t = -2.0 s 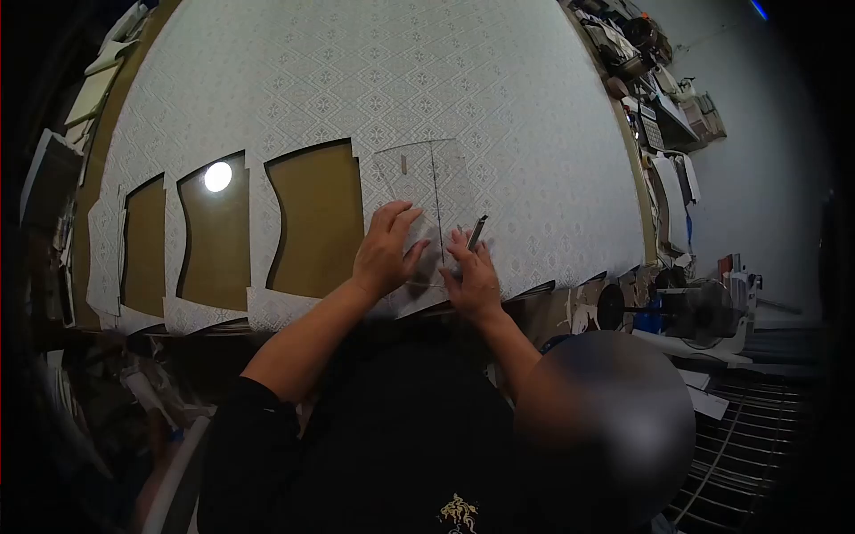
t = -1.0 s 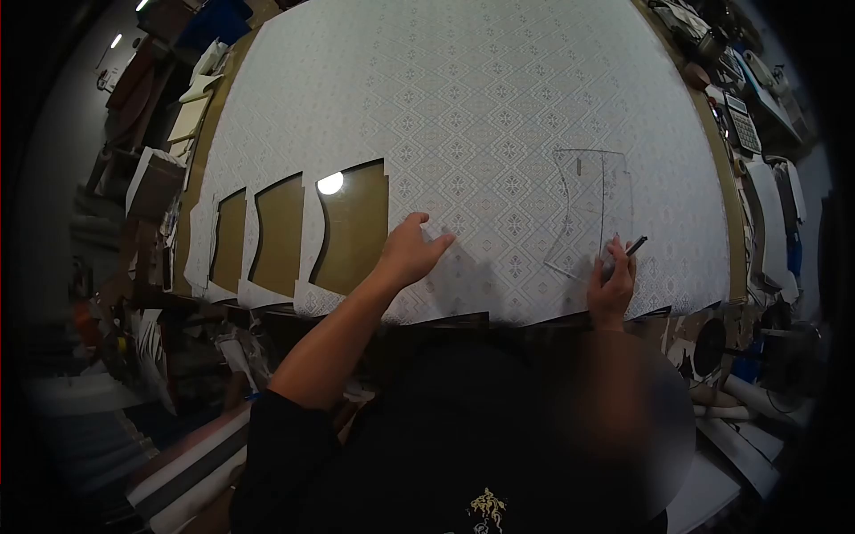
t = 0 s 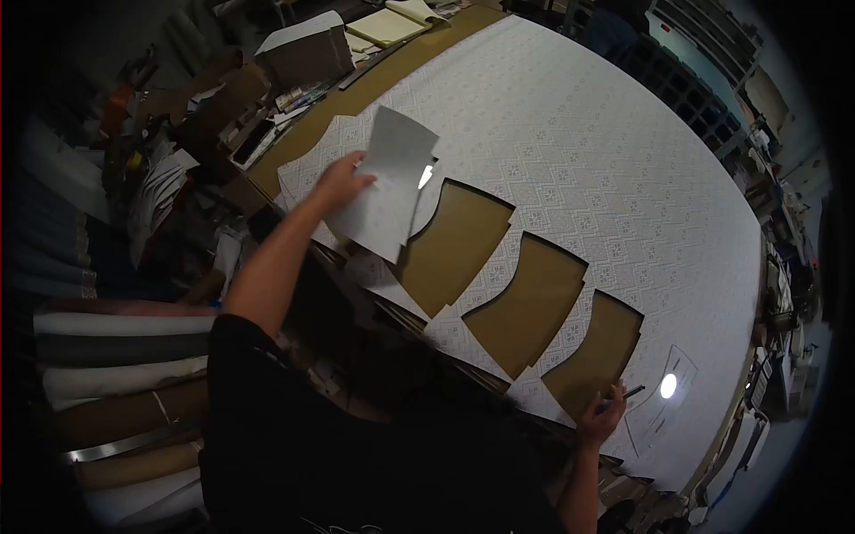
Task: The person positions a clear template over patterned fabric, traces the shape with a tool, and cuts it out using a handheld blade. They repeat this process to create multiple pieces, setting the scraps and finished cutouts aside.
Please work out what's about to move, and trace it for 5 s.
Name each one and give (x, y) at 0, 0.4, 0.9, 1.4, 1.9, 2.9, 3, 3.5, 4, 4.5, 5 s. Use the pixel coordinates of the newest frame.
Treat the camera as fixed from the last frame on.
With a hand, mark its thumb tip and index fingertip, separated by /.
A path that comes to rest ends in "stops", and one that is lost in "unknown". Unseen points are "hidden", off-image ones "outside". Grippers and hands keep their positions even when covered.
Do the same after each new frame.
clear plastic template: (663, 400) (663, 400) (663, 400) (659, 402) (636, 394) stops
gray-handled cutting knife: (624, 396) (623, 396) (627, 402) (671, 447) (657, 439) stops
white patterned fabric cutout: (387, 183) (338, 156) stops
left hand: (376, 182)/(367, 157) (424, 197)/(419, 174) (593, 383)/(612, 366) (620, 410)/(639, 394) (629, 407)/(650, 381) (628, 408)/(650, 374) stops
right hand: (600, 396)/(613, 385) (601, 395)/(615, 385) (602, 402)/(614, 396) (648, 447)/(667, 440) (626, 448)/(649, 436) stops

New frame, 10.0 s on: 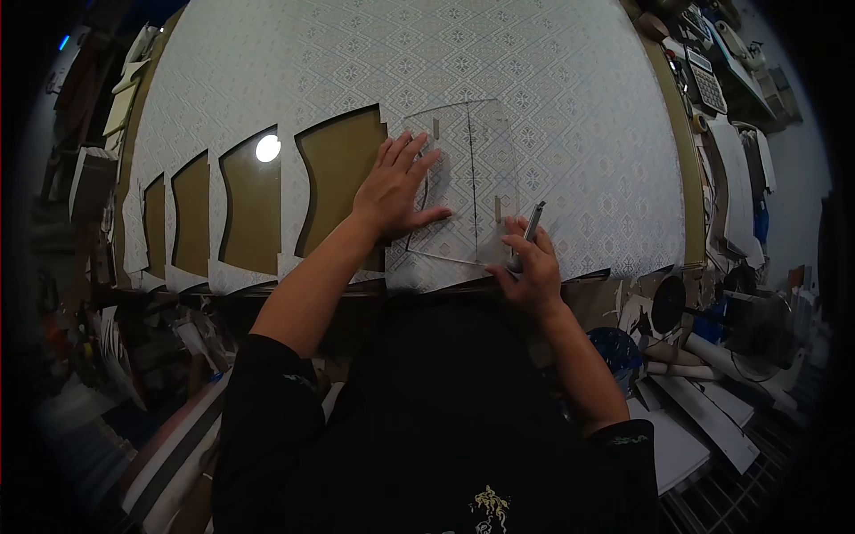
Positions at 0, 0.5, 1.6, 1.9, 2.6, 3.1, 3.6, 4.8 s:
gray-handled cutting knife: (530, 231) (529, 230) (530, 231) (530, 231) (531, 229) (530, 230) (527, 230) (549, 278)
left hand: (446, 209)/(434, 149) (446, 209)/(430, 144) (446, 210)/(443, 152) (449, 202)/(445, 160) (472, 238)/(495, 151) (465, 245)/(494, 150) stops
right hand: (492, 264)/(508, 239) (491, 266)/(505, 240) (491, 265)/(507, 238) (492, 266)/(508, 238) (496, 263)/(508, 236) (494, 264)/(506, 238) (495, 264)/(504, 236) (541, 286)/(542, 272)

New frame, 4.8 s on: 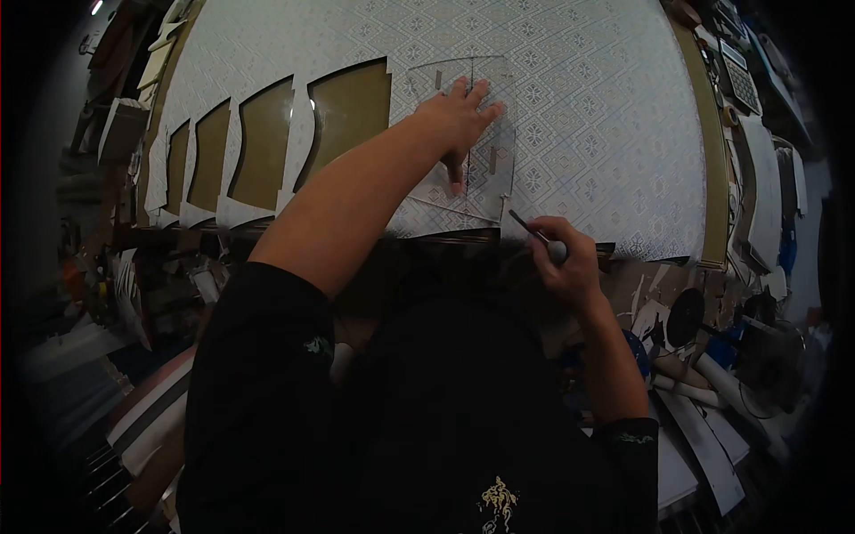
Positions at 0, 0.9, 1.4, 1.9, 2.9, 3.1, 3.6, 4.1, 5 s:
gray-handled cutting knife: (537, 234) (521, 227) (455, 212) (437, 234) (515, 242) (513, 241) (510, 232) (545, 223) (536, 194)
right hand: (528, 242)/(529, 225) (518, 234)/(514, 222) (459, 223)/(454, 210) (440, 241)/(436, 227) (511, 235)/(518, 234) (508, 235)/(517, 233) (501, 225)/(511, 221) (539, 224)/(544, 214) (538, 204)/(535, 194)

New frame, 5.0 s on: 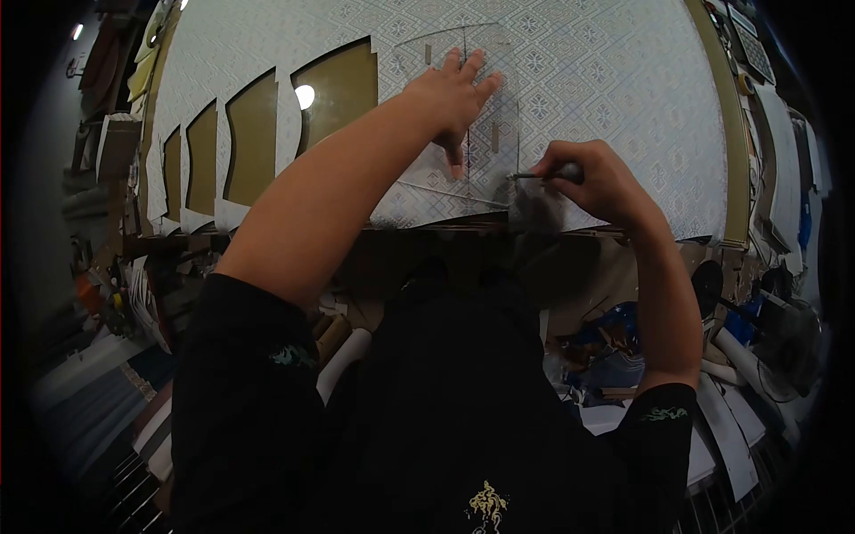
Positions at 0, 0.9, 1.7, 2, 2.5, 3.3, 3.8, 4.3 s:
gray-handled cutting knife: (545, 174) (552, 211) (539, 192) (534, 208) (538, 162) (532, 59) (535, 27) (536, 31)
right hand: (548, 185)/(543, 173) (543, 209)/(545, 198) (533, 183)/(541, 184) (524, 198)/(535, 196) (528, 157)/(538, 154) (521, 56)/(531, 53) (535, 37)/(529, 29) (531, 39)/(532, 33)

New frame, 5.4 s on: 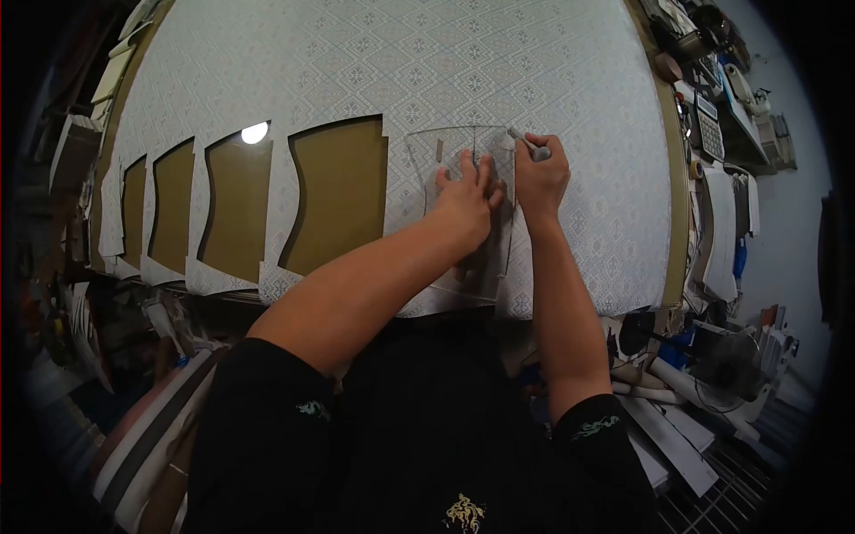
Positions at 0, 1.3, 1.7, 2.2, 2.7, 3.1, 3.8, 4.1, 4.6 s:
clear plastic template: (464, 214) (460, 205) (458, 210) (460, 208) (456, 204) (450, 199) (448, 208) (450, 209) (463, 207)
gray-handled cutting knife: (528, 143) (477, 107) (429, 116) (423, 113) (394, 102) (392, 133) (402, 235) (392, 253) (572, 193)
left hand: (462, 251)/(498, 181) (480, 223)/(488, 184) (488, 218)/(489, 187) (489, 217)/(489, 192) (492, 218)/(494, 193) (485, 225)/(494, 191) (492, 220)/(491, 194) (487, 213)/(481, 192) (484, 223)/(494, 185)
right hand: (521, 140)/(528, 140) (479, 118)/(474, 110) (430, 125)/(428, 116) (427, 123)/(419, 118) (404, 111)/(393, 111) (408, 138)/(395, 138) (412, 233)/(400, 233) (396, 258)/(385, 260) (562, 198)/(564, 185)

